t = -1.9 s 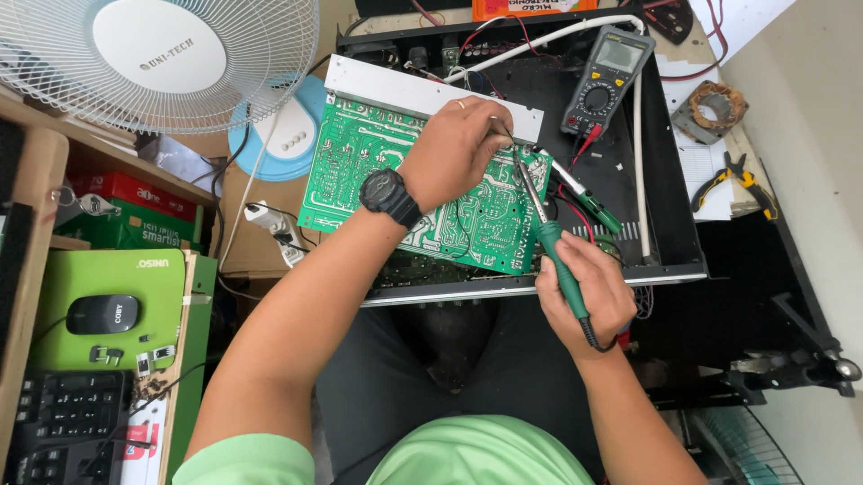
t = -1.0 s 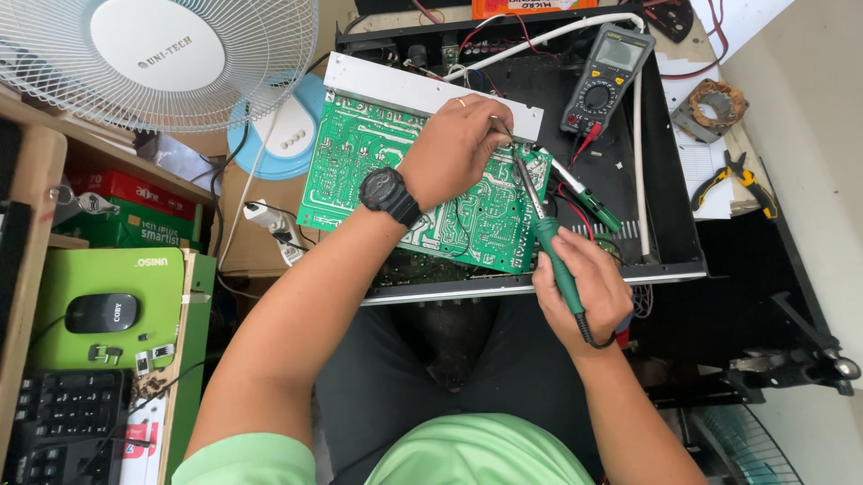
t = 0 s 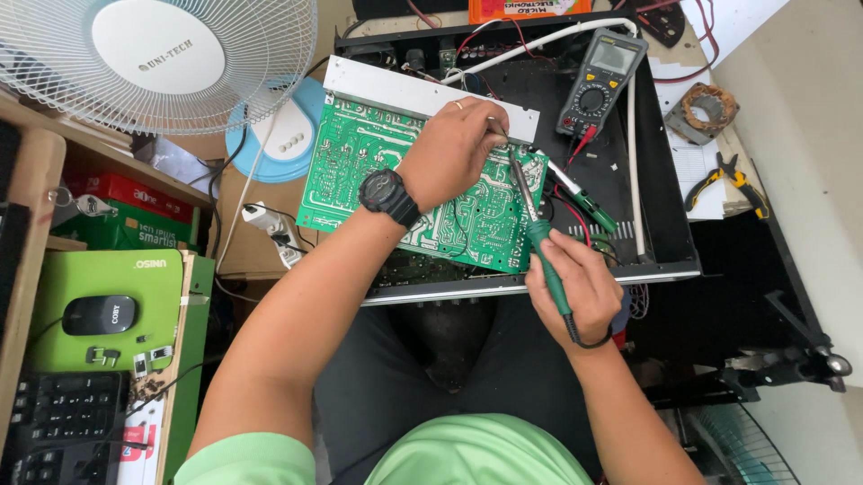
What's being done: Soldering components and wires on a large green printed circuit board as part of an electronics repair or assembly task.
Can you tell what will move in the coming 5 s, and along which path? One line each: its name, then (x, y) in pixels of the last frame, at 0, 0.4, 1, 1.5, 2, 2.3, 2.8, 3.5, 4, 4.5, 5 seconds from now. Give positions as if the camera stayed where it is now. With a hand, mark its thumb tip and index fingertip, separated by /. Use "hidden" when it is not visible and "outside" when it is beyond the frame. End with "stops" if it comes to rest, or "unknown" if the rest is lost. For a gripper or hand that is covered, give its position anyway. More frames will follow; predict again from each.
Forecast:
green soldering iron: (539, 238) (537, 237) (529, 238) (530, 238) (530, 238) (539, 235) (543, 235) (556, 240) (572, 236) (585, 218) (590, 221)
metal tweezers: (496, 129) (498, 131) (498, 130) (498, 129) (498, 130) (498, 130) (498, 130) (490, 121) (457, 130) (356, 229) (390, 223)
left hand: (504, 135)/(499, 133) (506, 136)/(500, 135) (506, 139)/(503, 135) (504, 137)/(503, 134) (505, 139)/(504, 135) (506, 139)/(504, 134) (506, 140)/(505, 134) (499, 132)/(500, 122) (472, 145)/(471, 131) (373, 230)/(354, 230) (401, 231)/(391, 218)
right hand: (538, 254)/(541, 242) (539, 254)/(538, 242) (527, 258)/(530, 248) (528, 258)/(531, 247) (528, 257)/(531, 247) (539, 252)/(541, 240) (544, 251)/(550, 237) (566, 255)/(572, 242) (584, 251)/(589, 239) (603, 230)/(607, 218) (607, 232)/(610, 220)

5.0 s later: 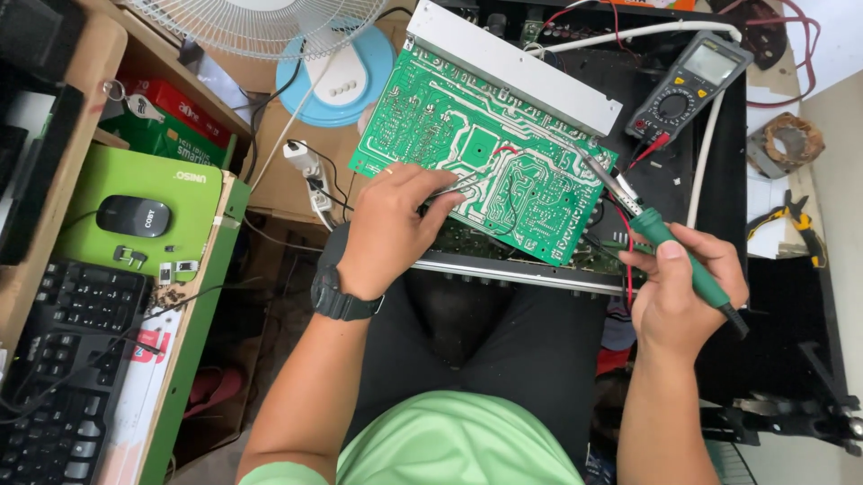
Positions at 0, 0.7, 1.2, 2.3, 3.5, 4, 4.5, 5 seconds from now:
green soldering iron: (654, 229) (660, 228) (659, 230) (648, 234) (645, 231) (641, 227) stops
metal tweezers: (452, 187) (468, 162) (477, 157) (490, 178) (572, 118) stops
left hand: (461, 197)/(454, 182) (491, 162)/(480, 159) (493, 163)/(488, 152) (503, 181)/(497, 173) (577, 123)/(574, 121) stops
right hand: (671, 244)/(674, 233) (675, 246)/(680, 235) (672, 251)/(676, 237) (658, 253)/(667, 240) (655, 247)/(662, 238) (647, 244)/(658, 232) (643, 240)/(655, 228) (640, 240)/(654, 227)

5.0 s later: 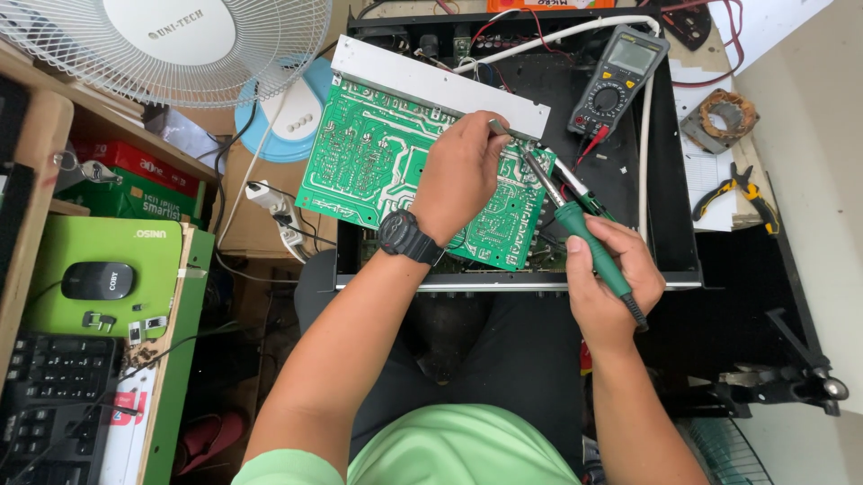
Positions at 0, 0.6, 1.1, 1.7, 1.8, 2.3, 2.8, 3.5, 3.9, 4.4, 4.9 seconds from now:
metal tweezers: (504, 129) (504, 128) (504, 129) (500, 126) (484, 129) (408, 209) (404, 203) (388, 218) (400, 248) (409, 247) (408, 244)
left hand: (506, 134)/(503, 129) (507, 134)/(504, 130) (509, 132)/(504, 129) (507, 132)/(502, 128) (495, 135)/(492, 132) (420, 214)/(417, 207) (412, 209)/(412, 200) (403, 215)/(395, 207) (420, 240)/(414, 240) (423, 244)/(417, 244) (422, 238)/(418, 237)

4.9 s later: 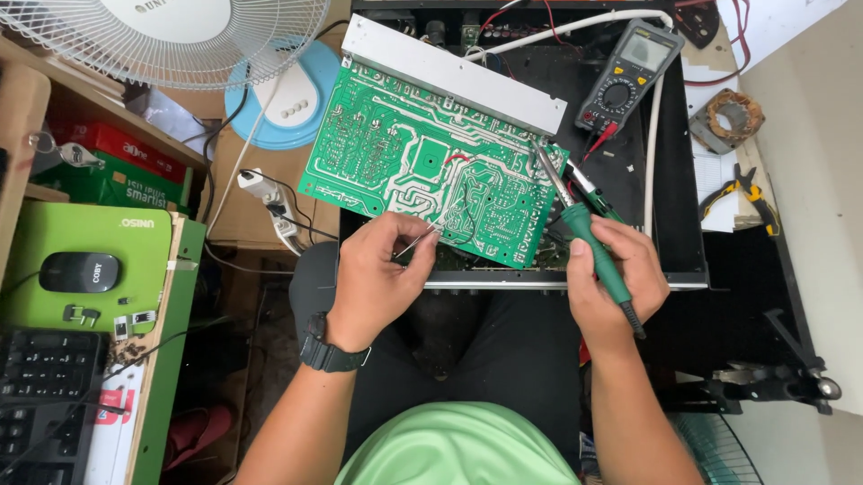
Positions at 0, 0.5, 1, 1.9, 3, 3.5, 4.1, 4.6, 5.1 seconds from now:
green soldering iron: (578, 222) (575, 226) (580, 229) (583, 230) hidden (577, 232) (700, 256) (763, 278) (757, 271)
metal tweezers: (417, 241) (428, 238) (438, 243) (418, 173) hidden hidden (155, 260) stops
green and silver desoldering pump: (591, 191) (591, 191) (591, 191) (591, 191) (591, 191) (591, 191) (591, 191) (578, 178) (578, 75)
left hand: (431, 235)/(428, 234) (439, 238)/(436, 237) (446, 253)/(436, 240) (423, 172)/(413, 166) (154, 249)/(150, 256) (200, 221)/(188, 217) (595, 229)/(593, 227) (602, 189)/(598, 187) (605, 85)/(562, 95)

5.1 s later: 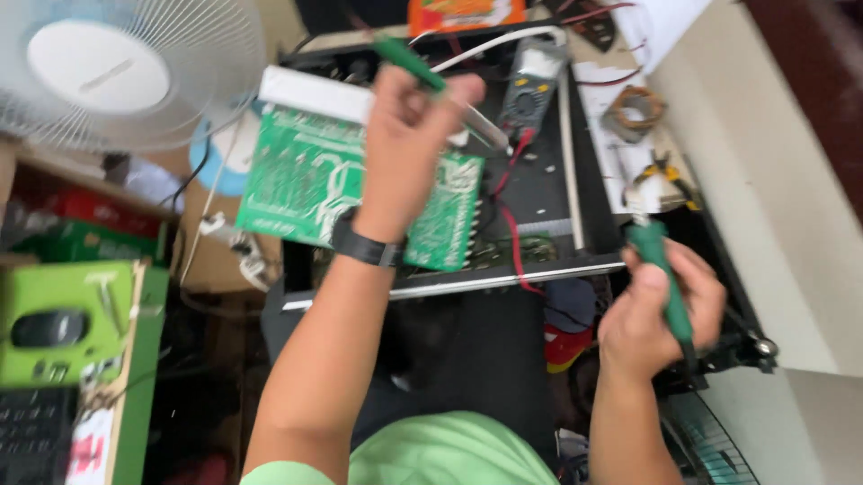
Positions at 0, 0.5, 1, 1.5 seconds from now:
green soldering iron: (649, 242) (508, 233) (492, 228) (491, 227)
green and silver desoldering pump: (440, 90) (318, 123) (350, 109) (353, 109)
left hand: (467, 95)/(434, 109) (318, 110)/(321, 102) (356, 103)/(354, 88) (360, 104)/(355, 89)
right hand: (654, 273)/(671, 261) (508, 254)/(522, 235) (491, 252)/(501, 236) (490, 252)/(499, 236)

